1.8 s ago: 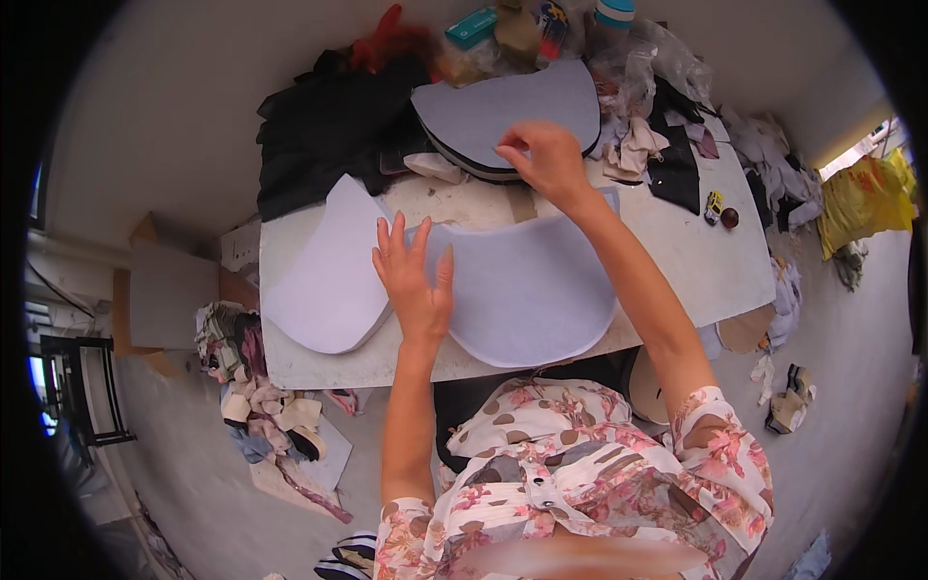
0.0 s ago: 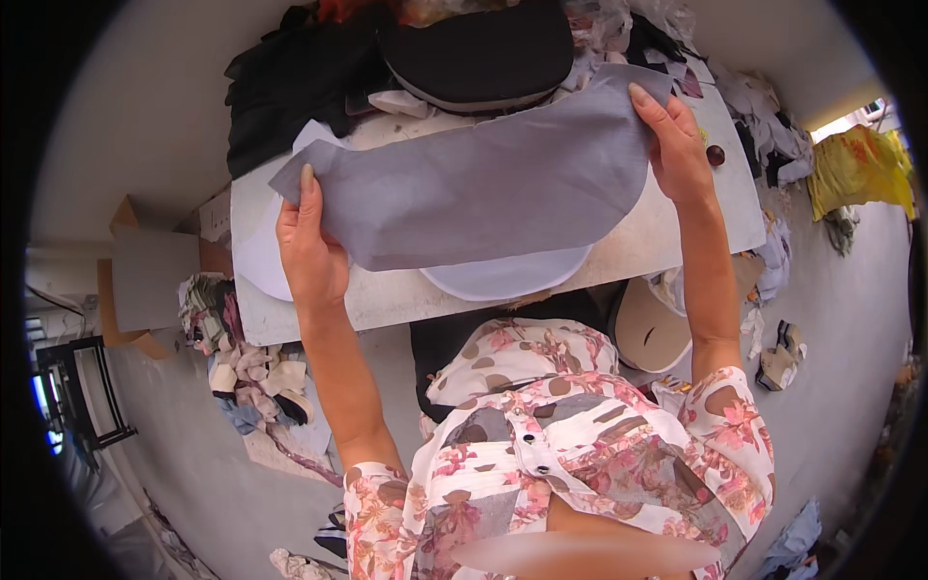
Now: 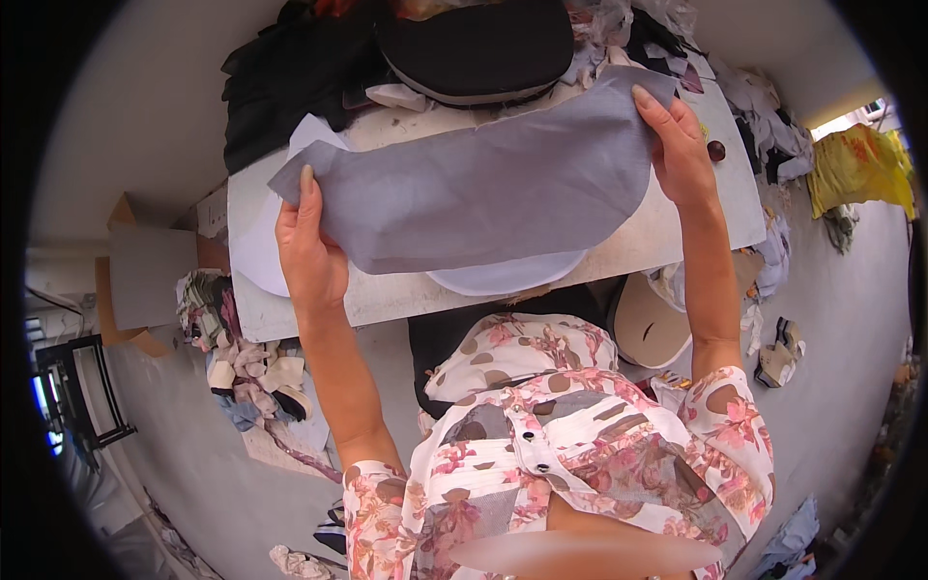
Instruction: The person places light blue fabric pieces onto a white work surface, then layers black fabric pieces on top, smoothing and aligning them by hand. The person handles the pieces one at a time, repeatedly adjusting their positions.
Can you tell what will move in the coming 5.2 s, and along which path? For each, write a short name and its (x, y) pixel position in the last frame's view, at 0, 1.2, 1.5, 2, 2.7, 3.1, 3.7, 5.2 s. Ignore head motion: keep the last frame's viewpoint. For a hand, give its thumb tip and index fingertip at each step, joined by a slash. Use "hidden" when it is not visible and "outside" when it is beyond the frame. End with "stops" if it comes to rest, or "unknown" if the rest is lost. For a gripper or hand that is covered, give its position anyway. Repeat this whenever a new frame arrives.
grey-blue curved fabric piece: (486, 194) (493, 213) (486, 204) (486, 204) (486, 204) (486, 204) (486, 204) hidden
thin white interfacing piece: (258, 249) (258, 249) (258, 249) (258, 249) (278, 216) (272, 243) (327, 195) (495, 212)
left hand: (303, 184)/(312, 161) (385, 170)/(366, 177) (442, 195)/(418, 153) (451, 196)/(426, 156) (255, 294)/(259, 281) (290, 263)/(264, 260) (326, 265)/(376, 248) (389, 179)/(388, 189)
right hand: (639, 86)/(616, 93) (571, 132)/(588, 122) (531, 184)/(536, 127) (540, 177)/(542, 135) (313, 247)/(317, 241) (309, 212)/(314, 212) (453, 142)/(449, 142) (581, 142)/(589, 152)

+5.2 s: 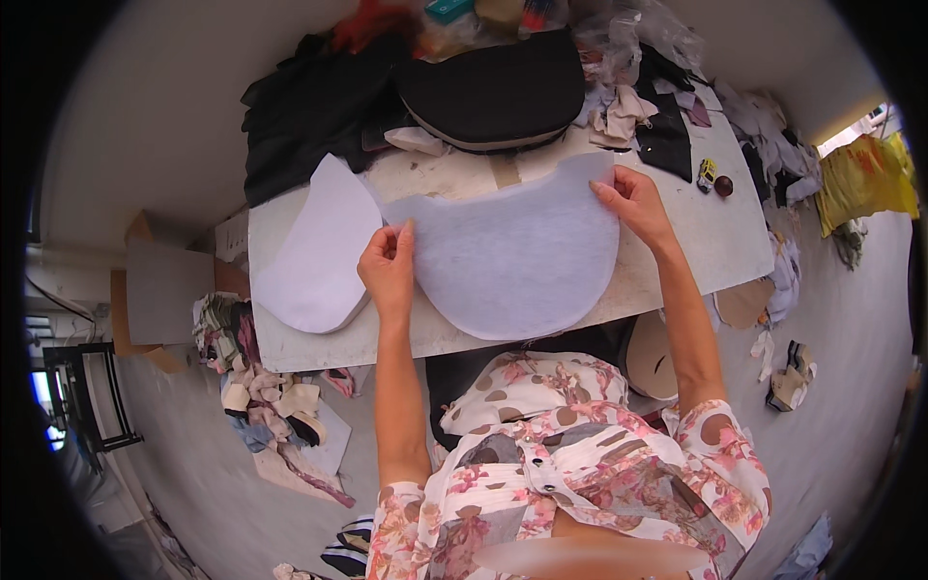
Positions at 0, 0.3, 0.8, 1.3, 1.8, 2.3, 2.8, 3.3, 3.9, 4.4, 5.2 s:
thin white interfacing piece: (510, 261) (514, 258) (490, 265) stops
bunch of black interfacing pieces: (319, 119) (319, 119) (319, 119) (319, 119) (319, 119) (332, 125) (340, 234) (370, 203) (363, 205) (369, 268) (294, 252)
sheer black interfacing piece: hidden hidden hidden hidden hidden hidden hidden (324, 235) (310, 247) (294, 270) (335, 224)
left hand: (408, 223)/(407, 233) (408, 221)/(401, 229) (468, 253)/(444, 210) (415, 248)/(394, 222) (339, 248)/(336, 236) (289, 145)/(325, 135) (285, 262)/(282, 249) (291, 278)/(289, 265) (291, 268)/(290, 266) (300, 277)/(286, 270) (318, 247)/(315, 190)
right hand: (593, 187)/(600, 195) (585, 193)/(602, 194) (544, 233)/(547, 182) (466, 152)/(453, 132) (389, 93)/(365, 86) (394, 109)/(373, 107) (381, 235)/(359, 232) (309, 281)/(310, 265) (310, 266)/(313, 265) (312, 215)/(316, 218) (406, 198)/(398, 186)

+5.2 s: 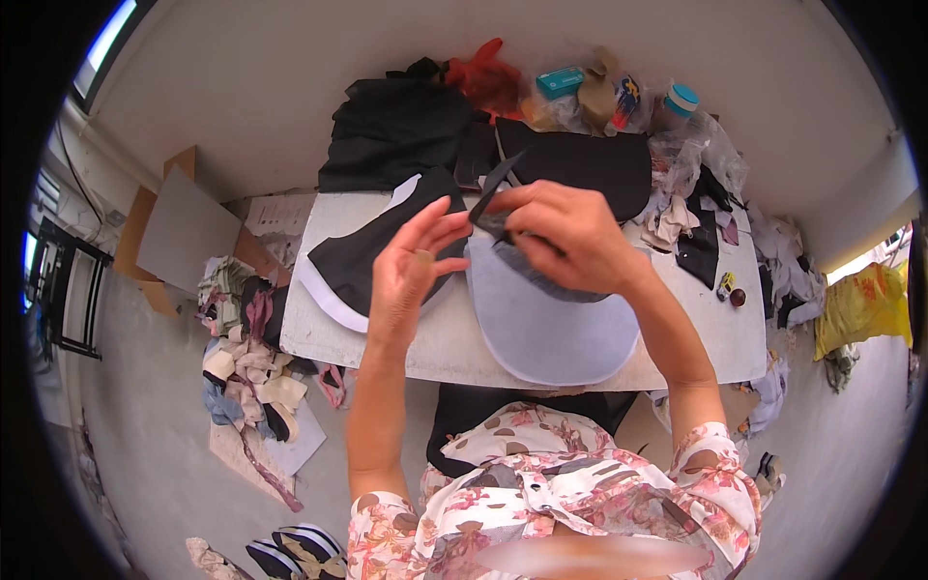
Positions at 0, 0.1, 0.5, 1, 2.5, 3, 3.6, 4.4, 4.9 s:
sheer black interfacing piece: (508, 232) (526, 224) (536, 295) (549, 380) (388, 292) stops
black curved fabric piece: (580, 162) (580, 162) (580, 162) (580, 162) (580, 170) (576, 184) (580, 191) (580, 322) (561, 312)
left hand: (435, 248)/(431, 200) (479, 250)/(465, 201) (464, 252)/(461, 240) (416, 376)/(399, 347) (285, 280)/(264, 271) (507, 178)/(514, 188) (454, 160)/(454, 147) (415, 267)/(430, 248) (470, 246)/(464, 261)
right hand: (520, 237)/(519, 224) (492, 266)/(492, 257) (514, 265)/(499, 227) (658, 363)/(662, 350) (550, 178)/(557, 173) (559, 214)/(557, 203) (649, 180)/(651, 171) (693, 269)/(681, 254) (639, 256)/(639, 256)

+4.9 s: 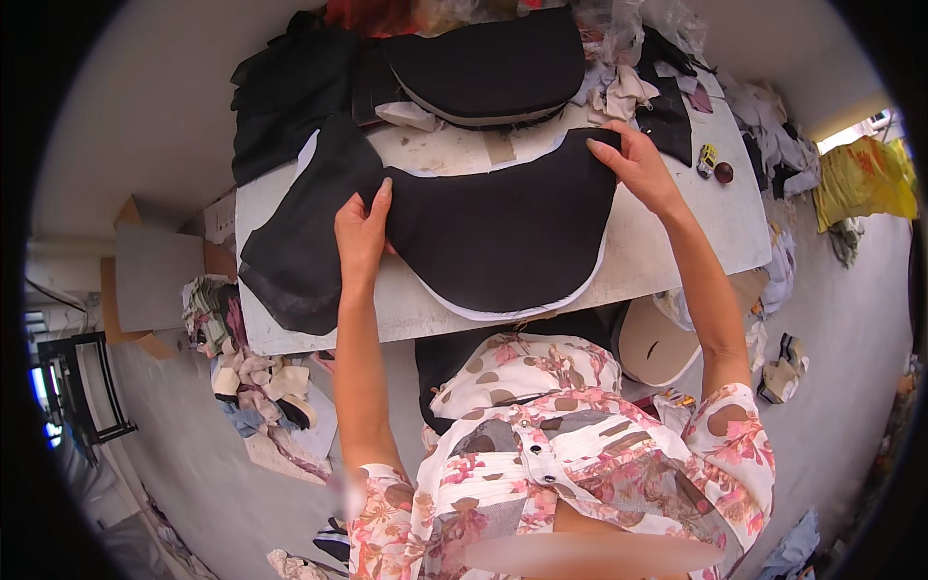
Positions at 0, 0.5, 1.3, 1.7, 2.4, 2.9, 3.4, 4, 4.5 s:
sheer black interfacing piece: (300, 283) (300, 283) (300, 283) (300, 283) (300, 283) (314, 268) (246, 354) (372, 349) (506, 276)
left hand: (387, 187)/(387, 204) (403, 187)/(380, 212) (397, 188)/(377, 198) (467, 228)/(442, 180) (278, 277)/(264, 273) (261, 266)/(260, 279) (260, 342)/(250, 329) (246, 409)/(236, 397) (372, 217)/(380, 217)
right hand: (588, 144)/(589, 144) (581, 155)/(592, 145) (589, 249)/(581, 255) (542, 226)/(542, 170) (444, 227)/(441, 217) (404, 257)/(401, 248) (303, 285)/(241, 274) (520, 251)/(515, 245) (618, 172)/(613, 165)

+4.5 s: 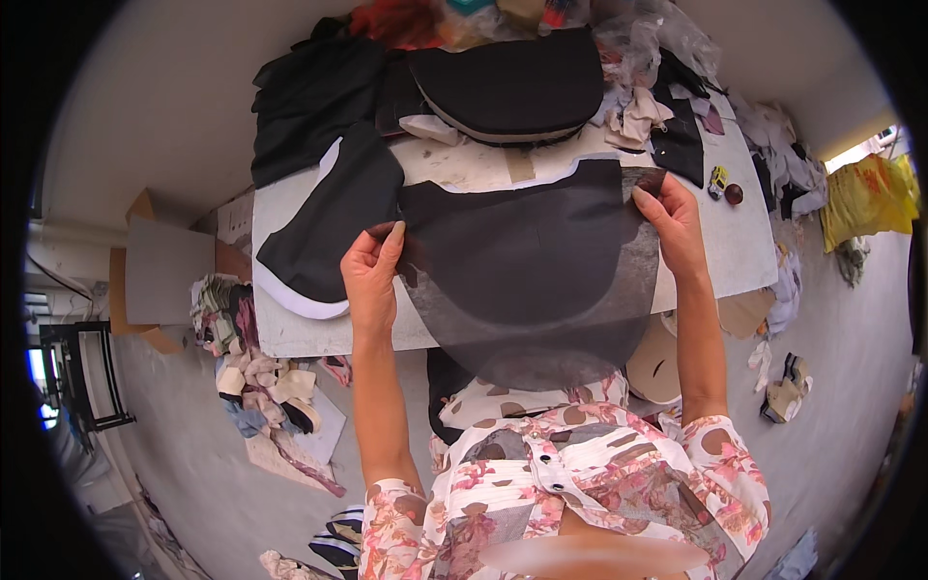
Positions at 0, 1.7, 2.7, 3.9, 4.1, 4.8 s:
black curved fabric piece: (508, 84) (508, 84) (512, 79) (499, 223) (508, 263) (518, 251)
left hand: (394, 227)/(401, 227) (408, 262)/(398, 251) (390, 131)/(406, 134) (312, 190)/(320, 181) (336, 222)/(345, 211) (422, 196)/(407, 202)
right hand: (633, 192)/(628, 186) (435, 212)/(436, 205) (454, 87)/(457, 86) (658, 116)/(637, 122) (661, 154)/(640, 159) (602, 174)/(618, 181)

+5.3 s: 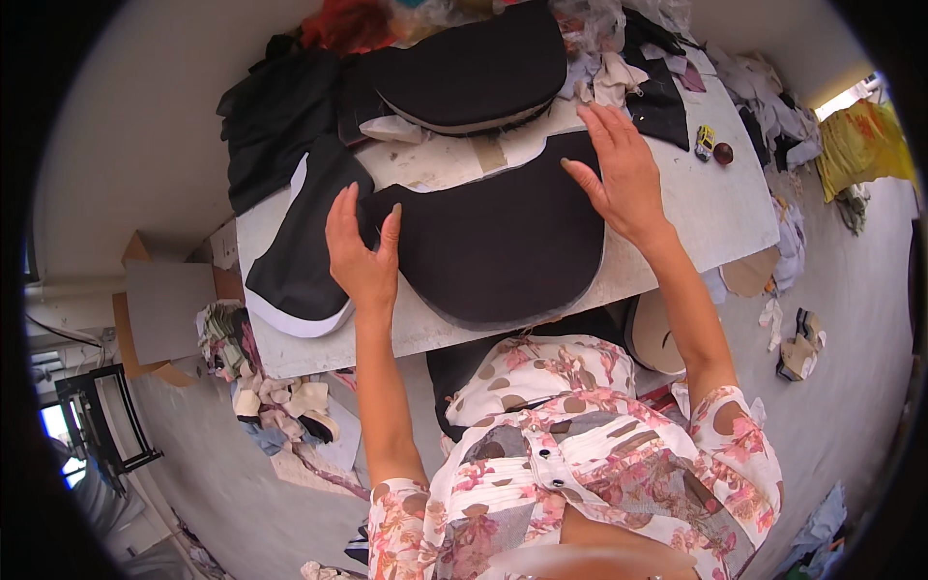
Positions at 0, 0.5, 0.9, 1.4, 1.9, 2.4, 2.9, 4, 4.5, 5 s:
sheer black interfacing piece: (304, 246) (304, 246) (304, 246) (323, 229) (312, 226) (371, 150) (356, 264) (497, 244) stops
left hand: (400, 212)/(363, 188) (454, 238)/(425, 198) (282, 302)/(279, 302) (274, 292)/(270, 291) (298, 298)/(273, 286) (277, 277)/(294, 224) (322, 262)/(319, 253) (387, 223)/(387, 232) (401, 224)/(376, 210) (457, 243)/(421, 196)
right hand: (562, 167)/(574, 122) (533, 208)/(528, 164) (322, 285)/(325, 271) (306, 275)/(309, 273) (324, 86)/(317, 97) (358, 236)/(354, 227) (422, 211)/(384, 190) (581, 155)/(579, 133) (570, 162)/(583, 111) (540, 183)/(540, 134)

